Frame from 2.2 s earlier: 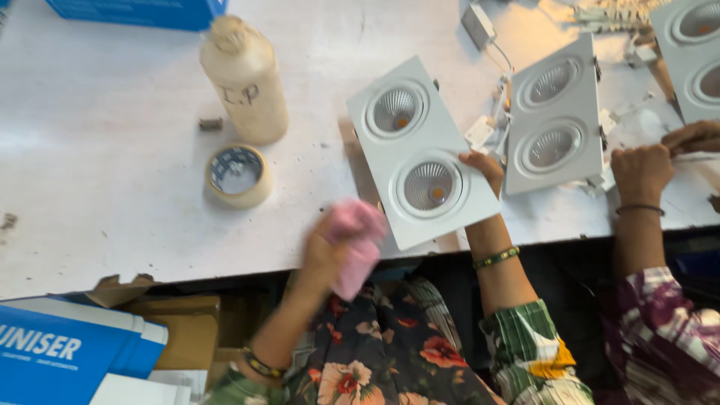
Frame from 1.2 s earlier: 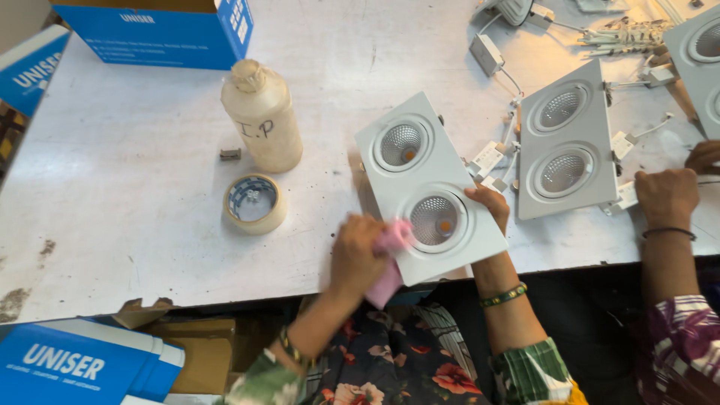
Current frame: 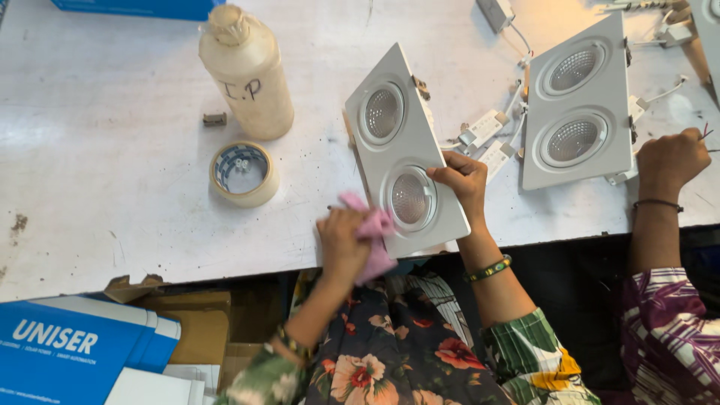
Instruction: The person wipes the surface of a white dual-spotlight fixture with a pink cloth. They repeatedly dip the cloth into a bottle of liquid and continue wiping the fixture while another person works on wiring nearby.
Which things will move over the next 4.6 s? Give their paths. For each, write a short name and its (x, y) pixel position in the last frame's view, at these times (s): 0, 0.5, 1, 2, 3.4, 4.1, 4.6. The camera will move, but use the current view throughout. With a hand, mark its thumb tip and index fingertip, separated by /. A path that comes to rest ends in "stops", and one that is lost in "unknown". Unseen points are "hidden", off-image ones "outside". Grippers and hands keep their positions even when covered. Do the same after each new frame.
white dual-spotlight fixture: (403, 154) (403, 154) (403, 154) (407, 153) (403, 144) (435, 141) (430, 147)
pink cloth: (371, 232) (369, 215) (384, 252) (369, 224) (400, 247) (349, 271) (395, 212)
left hand: (375, 218)/(377, 202) (383, 211)/(374, 204) (384, 247)/(383, 229) (373, 222)/(382, 200) (386, 237)/(392, 223) (345, 253)/(351, 237) (397, 213)/(401, 199)
right hand: (436, 171)/(423, 158) (436, 173)/(424, 159) (439, 172)/(427, 156) (452, 158)/(436, 149) (451, 153)/(435, 139) (496, 158)/(473, 142) (495, 168)/(472, 151)

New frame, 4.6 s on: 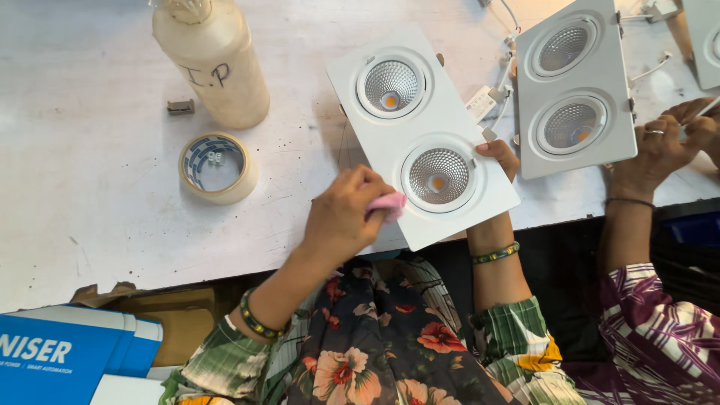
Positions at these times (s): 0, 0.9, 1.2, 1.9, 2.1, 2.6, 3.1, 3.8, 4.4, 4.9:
white dual-spotlight fixture: (419, 133) (390, 137) (388, 137) (387, 135) (386, 136) (386, 139) (383, 141) (382, 139) (396, 130) (397, 123)
pink cloth: (386, 206) (362, 217) (356, 214) (365, 221) (365, 222) (360, 213) (357, 209) (362, 225) (323, 168) (427, 314)
left hand: (388, 207)/(392, 192) (363, 216)/(361, 206) (362, 211)/(360, 203) (361, 214)/(363, 202) (360, 214)/(361, 203) (356, 215)/(360, 202) (355, 213)/(360, 204) (358, 220)/(361, 208) (331, 148)/(326, 143) (435, 322)/(451, 310)
right hand: (485, 154)/(461, 136) (435, 162)/(420, 139) (435, 162)/(419, 140) (435, 161)/(417, 137) (436, 163)/(417, 138) (436, 164)/(418, 142) (435, 165)/(417, 144) (435, 165)/(417, 143) (434, 133)/(454, 137) (449, 126)/(456, 132)

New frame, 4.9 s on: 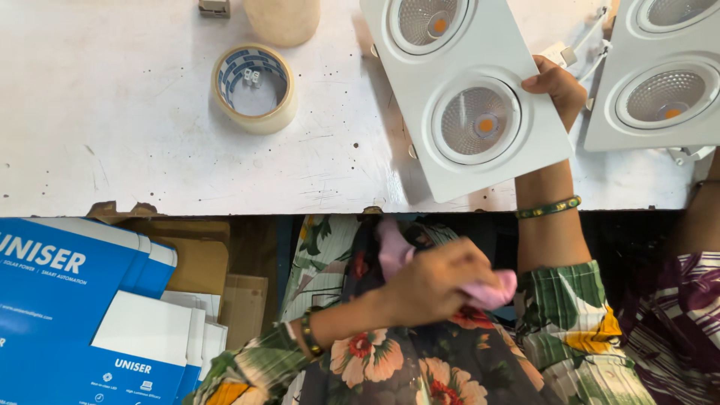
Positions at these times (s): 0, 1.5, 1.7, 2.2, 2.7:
white dual-spotlight fixture: (461, 68) (436, 82) stops
pink cloth: (467, 283) (392, 193) (394, 195) (396, 199) (389, 191)
left hand: (474, 293)/(497, 284) (389, 155)/(403, 147) (387, 162)/(403, 156) (393, 154)/(410, 150) (391, 157)/(398, 150)
right hand: (524, 80)/(530, 88) (497, 114)/(479, 90) (499, 113)/(479, 90) (496, 111)/(478, 87) (492, 108)/(482, 97)

